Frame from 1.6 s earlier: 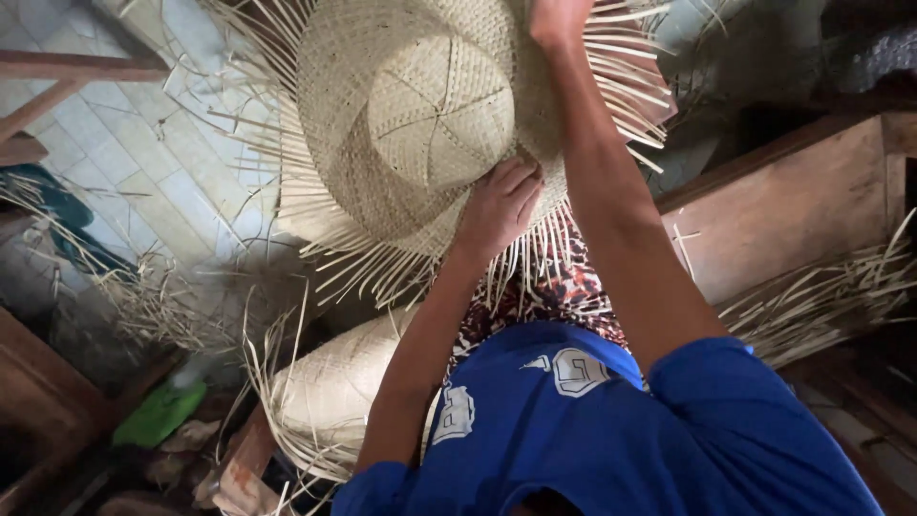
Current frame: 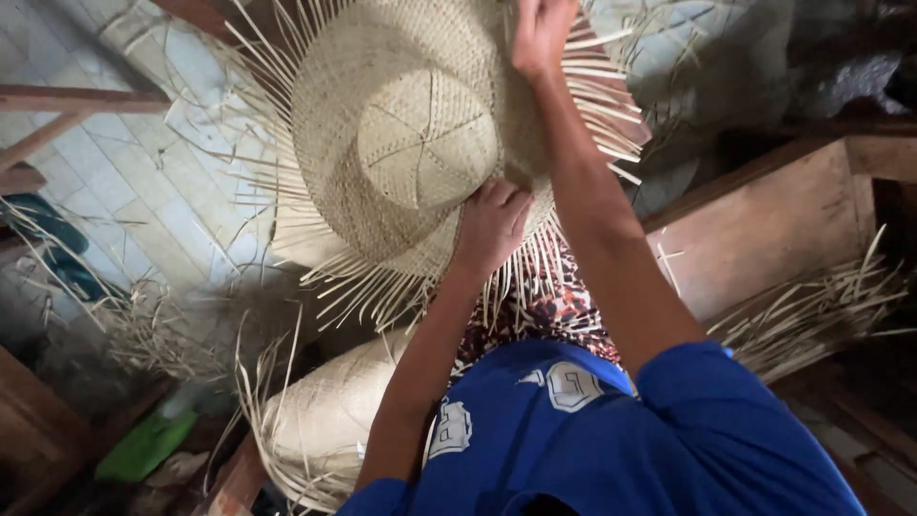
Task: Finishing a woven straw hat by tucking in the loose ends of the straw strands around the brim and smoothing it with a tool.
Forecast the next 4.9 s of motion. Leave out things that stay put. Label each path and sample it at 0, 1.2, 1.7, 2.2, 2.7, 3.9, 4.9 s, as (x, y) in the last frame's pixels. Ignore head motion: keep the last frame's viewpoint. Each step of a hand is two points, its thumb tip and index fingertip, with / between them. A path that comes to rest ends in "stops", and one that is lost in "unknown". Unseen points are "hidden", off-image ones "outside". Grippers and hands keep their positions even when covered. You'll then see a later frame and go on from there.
small glass bottle with yellow cap: (513, 26) (507, 24) (544, 113) (529, 146) (522, 147) (546, 87) (624, 68)
left hand: (525, 205)/(527, 195) (527, 197)/(526, 196) (525, 214)/(527, 198) (523, 211)/(525, 199) (521, 211)/(521, 202) (518, 213)/(521, 183) (521, 198)/(526, 171)
right hand: outside/(538, 30) outside (554, 89)/(552, 78) (538, 125)/(529, 133) (526, 124)/(519, 111) (555, 57)/(551, 45) (663, 48)/(629, 39)

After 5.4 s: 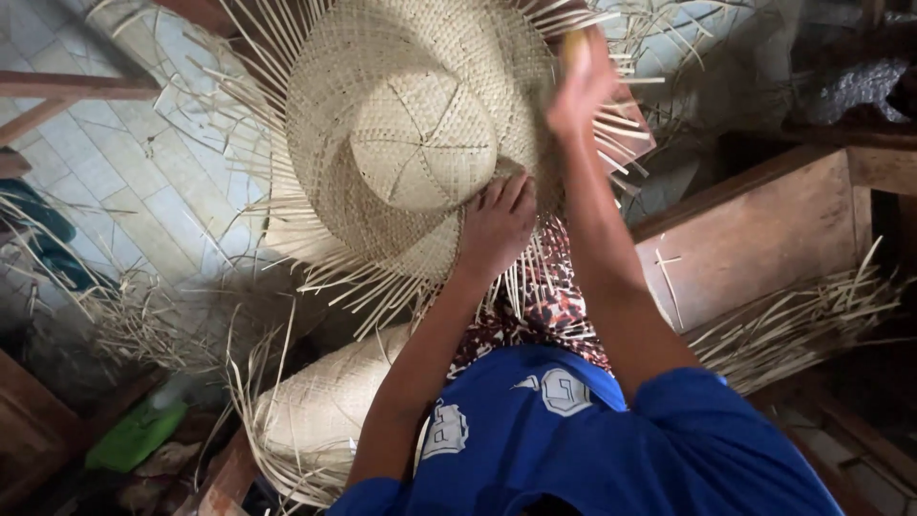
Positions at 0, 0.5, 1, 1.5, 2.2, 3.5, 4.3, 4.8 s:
small glass bottle with yellow cap: (565, 69) (561, 86) (559, 133) (556, 112) (540, 97) (444, 37) (543, 102) (554, 101)
left hand: (529, 212)/(528, 180) (530, 219)/(529, 188) (525, 207)/(524, 192) (530, 210)/(530, 194) (534, 216)/(532, 203) (534, 216)/(537, 204) (533, 207)/(534, 193) (540, 210)/(538, 191)
right hand: (572, 50)/(562, 40) (568, 70)/(557, 65) (582, 121)/(561, 115) (566, 105)/(554, 92) (550, 76)/(542, 77) (451, 9)/(451, 13) (551, 82)/(536, 79) (564, 80)/(550, 73)

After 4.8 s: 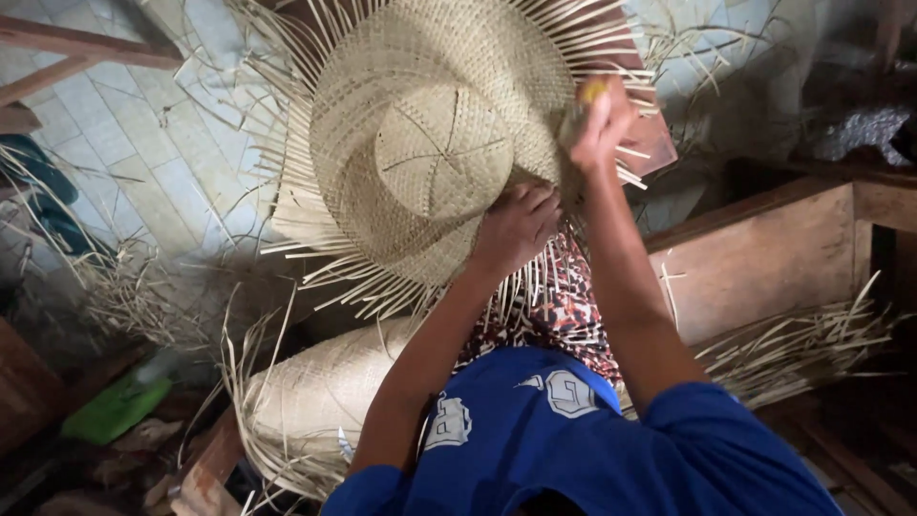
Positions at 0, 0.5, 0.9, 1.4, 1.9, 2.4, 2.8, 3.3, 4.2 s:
small glass bottle with yellow cap: (580, 109) (547, 132) (544, 125) (542, 118) (560, 125) (563, 151) (553, 80) (547, 39) (560, 34)
left hand: (557, 214)/(557, 195) (555, 212)/(554, 196) (548, 218)/(548, 213) (541, 214)/(539, 209) (543, 213)/(544, 194) (538, 212)/(544, 191) (537, 218)/(544, 196) (540, 213)/(547, 192) (544, 217)/(553, 198)
right hand: (592, 89)/(579, 81) (555, 112)/(545, 117) outside/(522, 10) (549, 95)/(541, 82) (570, 107)/(558, 104) (565, 133)/(556, 120) (550, 76)/(554, 50) (565, 20)/(558, 33) outside/(570, 0)

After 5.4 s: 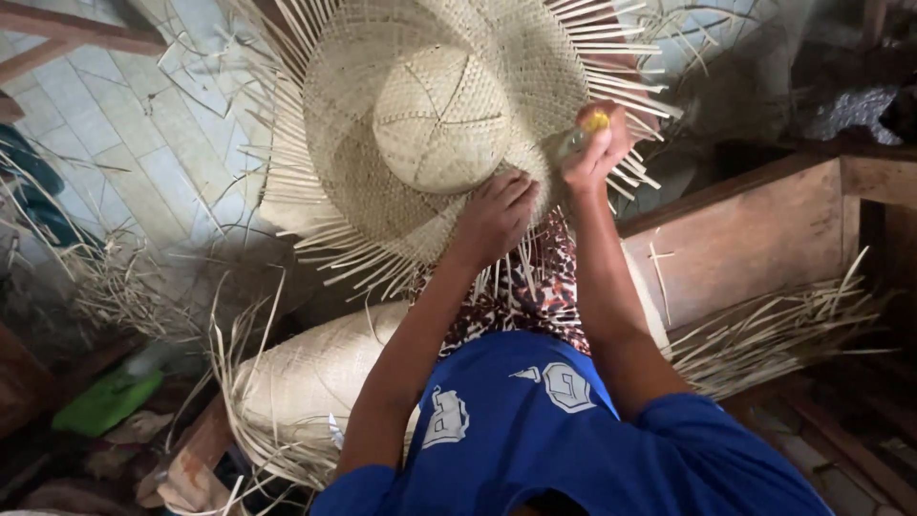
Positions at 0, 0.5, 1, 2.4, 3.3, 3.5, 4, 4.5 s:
woven straw hat: (441, 118) (443, 125) (444, 121) (435, 125) (435, 120) (435, 121) (425, 122) (421, 111)
small glass bottle with yellow cap: (582, 135) (549, 130) (523, 65) (566, 139) (692, 244) (666, 265) (666, 264) (681, 256)
left hand: (532, 208)/(536, 183) (539, 212)/(539, 195) (534, 210)/(539, 196) (547, 188)/(548, 166) (556, 216)/(552, 184) (557, 242)/(563, 197) (523, 229)/(558, 187) (519, 197)/(555, 167)
right hand: (600, 119)/(578, 118) (557, 114)/(544, 104) (523, 53)/(528, 31) (589, 124)/(567, 118) (731, 211)/(718, 218) (689, 245)/(687, 260) (671, 252)/(688, 263) (675, 248)/(696, 256)

